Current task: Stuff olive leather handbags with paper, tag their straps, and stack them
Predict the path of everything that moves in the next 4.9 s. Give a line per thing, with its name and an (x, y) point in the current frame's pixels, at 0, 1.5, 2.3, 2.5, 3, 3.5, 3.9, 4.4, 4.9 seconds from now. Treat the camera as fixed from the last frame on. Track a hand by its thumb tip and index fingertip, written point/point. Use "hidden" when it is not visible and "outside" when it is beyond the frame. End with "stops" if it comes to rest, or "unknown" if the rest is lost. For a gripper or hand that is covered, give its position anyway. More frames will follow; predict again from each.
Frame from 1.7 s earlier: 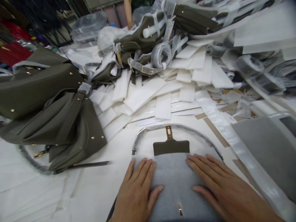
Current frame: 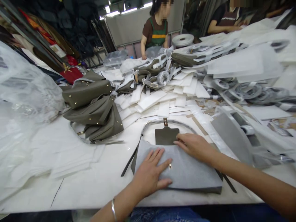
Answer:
olive leather handbag covered with tissue paper: (173, 163) (167, 164) (172, 167) (173, 167) (172, 168) (169, 165) stops
white rectangular foam pad: (164, 109) (164, 109) (166, 104) (167, 116) (167, 141) (164, 161) (166, 168) (167, 165) (166, 165)
left hand: (170, 183)/(171, 159) (168, 194)/(177, 188) (168, 192)/(178, 187) (168, 191)/(178, 186) (168, 191)/(177, 185) (167, 191)/(175, 184) (170, 196)/(179, 186) (174, 185)/(177, 171) (167, 181)/(176, 170)
right hand: (175, 140)/(178, 140) (169, 168)/(170, 169) (163, 111)/(166, 107) (186, 114)/(186, 100) (181, 157)/(172, 144) (183, 177)/(169, 165) (180, 182)/(171, 166) outside outside

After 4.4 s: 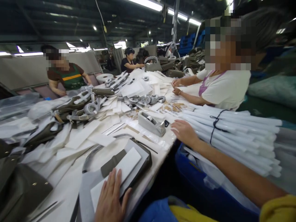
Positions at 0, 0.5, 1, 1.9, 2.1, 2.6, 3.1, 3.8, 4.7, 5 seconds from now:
olive leather handbag covered with tissue paper: (116, 174) (116, 174) (117, 173) (117, 172) (119, 172) (118, 171) (118, 172) (117, 173) (104, 173) (104, 175)
white rectangular foam pad: (117, 178) (116, 178) (116, 175) (116, 174) (117, 173) (116, 176) (117, 176) (118, 177) (95, 180) (94, 181)
left hand: (127, 188)/(120, 172) (121, 190)/(120, 173) (124, 192)/(119, 169) (125, 194)/(119, 170) (123, 192)/(121, 171) (129, 186)/(128, 169) (133, 180)/(134, 165) (133, 181)/(133, 168) (112, 182)/(110, 168) (110, 183)/(109, 168)
right hand: (172, 132)/(171, 130) (187, 125)/(185, 121) (134, 191)/(129, 189) (150, 165)/(147, 165) (149, 167)/(144, 166) (146, 165)/(134, 166) (153, 160)/(150, 151) (142, 163)/(145, 153) (149, 139)/(149, 140) (147, 135)/(148, 138)

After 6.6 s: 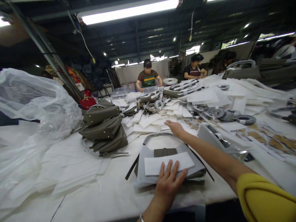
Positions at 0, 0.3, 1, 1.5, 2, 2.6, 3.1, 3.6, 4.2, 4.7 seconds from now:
translucent plastic strip: (178, 139) (179, 145) (180, 149) (180, 143) (184, 157) (186, 166) (185, 164) (186, 165) (189, 167) (197, 194)
left hand: (181, 177)/(186, 171) (180, 179)/(186, 172) (179, 183)/(186, 176) (178, 182)/(185, 175) (177, 181)/(184, 172) (177, 180)/(186, 171) (177, 180)/(186, 171) (189, 182)/(187, 170) (188, 182)/(190, 170) (186, 180)/(189, 170)
right hand: (171, 129)/(164, 124) (173, 139)/(177, 140) (172, 142)/(174, 142) (176, 139)/(177, 127) (192, 171)/(181, 156) (204, 203)/(192, 192) (196, 180)/(186, 170) (198, 180)/(189, 171) (225, 209)/(209, 199) (214, 218)/(201, 215)

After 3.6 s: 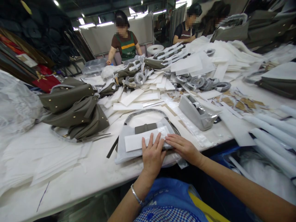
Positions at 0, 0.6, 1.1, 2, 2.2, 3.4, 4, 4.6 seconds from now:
translucent plastic strip: (164, 135) (167, 136) (172, 156) (165, 138) stops
left hand: (166, 149)/(165, 139) (166, 148)/(167, 139) (164, 147)/(167, 139) (162, 146)/(163, 141) stops
right hand: (173, 146)/(166, 140) (192, 162)/(180, 158) (182, 170)/(173, 170) (162, 135)/(164, 136) (162, 135)/(163, 134) (199, 104)/(202, 108) (226, 116)/(223, 119) (225, 129)/(221, 128)

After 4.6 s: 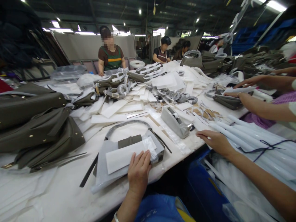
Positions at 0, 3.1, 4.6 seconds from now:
olive leather handbag covered with tissue paper: (131, 152) (131, 152) (124, 150)
white rectangular foam pad: (131, 155) (132, 155) (122, 147)
translucent plastic strip: (151, 149) (152, 149) (139, 137)
left hand: (146, 161)/(151, 153) (149, 159)/(151, 152) (114, 172)/(112, 160)
right hand: (198, 136)/(196, 135) (147, 142)/(143, 139) (139, 168)/(141, 164)

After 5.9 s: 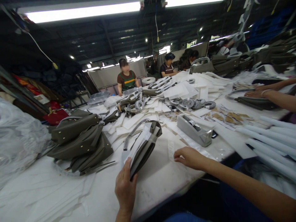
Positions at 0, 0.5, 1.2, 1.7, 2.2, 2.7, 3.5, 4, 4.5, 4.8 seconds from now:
olive leather handbag covered with tissue paper: (143, 150) (141, 146) (158, 152) (159, 160) stops
white rectangular foam pad: (139, 147) (137, 142) (158, 149) (164, 159) (164, 159) (167, 156) (167, 156) stops
translucent plastic strip: (150, 135) (145, 132) (171, 148) (169, 152) (168, 156) (167, 161) stops
translucent plastic strip: (171, 150) (159, 166) (167, 196) (147, 147) (142, 143) (148, 162) (150, 167) (152, 168) (145, 142) (144, 142)
left hand: (132, 171)/(129, 159) (132, 167)/(127, 156) (149, 171)/(153, 163) (160, 179)/(164, 172) (160, 180)/(164, 171) (158, 179)/(162, 169) stops
right hand: (175, 153)/(174, 154) (151, 169)/(146, 153) (164, 191)/(156, 184) (141, 143)/(144, 142) (138, 140)/(141, 139) (147, 158)/(146, 158) (158, 171)/(155, 174) (160, 169)/(156, 172) (140, 127)/(141, 128) (138, 126)/(139, 126)

